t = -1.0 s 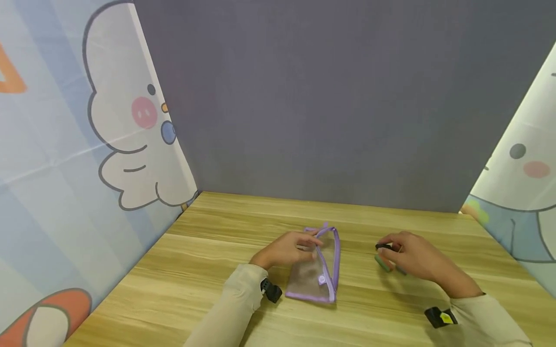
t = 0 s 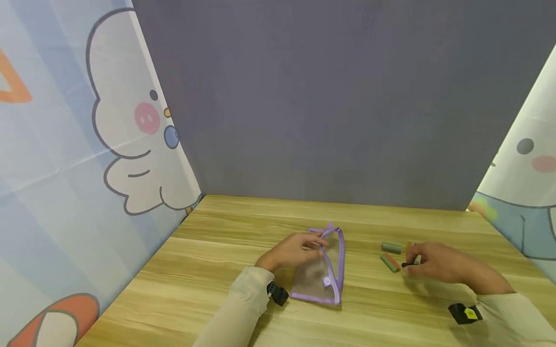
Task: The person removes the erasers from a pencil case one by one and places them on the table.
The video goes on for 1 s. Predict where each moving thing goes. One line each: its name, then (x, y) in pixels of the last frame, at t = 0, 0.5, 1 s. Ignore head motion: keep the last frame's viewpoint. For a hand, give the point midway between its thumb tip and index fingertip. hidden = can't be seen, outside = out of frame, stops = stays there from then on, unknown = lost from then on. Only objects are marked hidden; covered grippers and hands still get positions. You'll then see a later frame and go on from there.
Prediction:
black eraser: (409, 264) (407, 275) (408, 277)

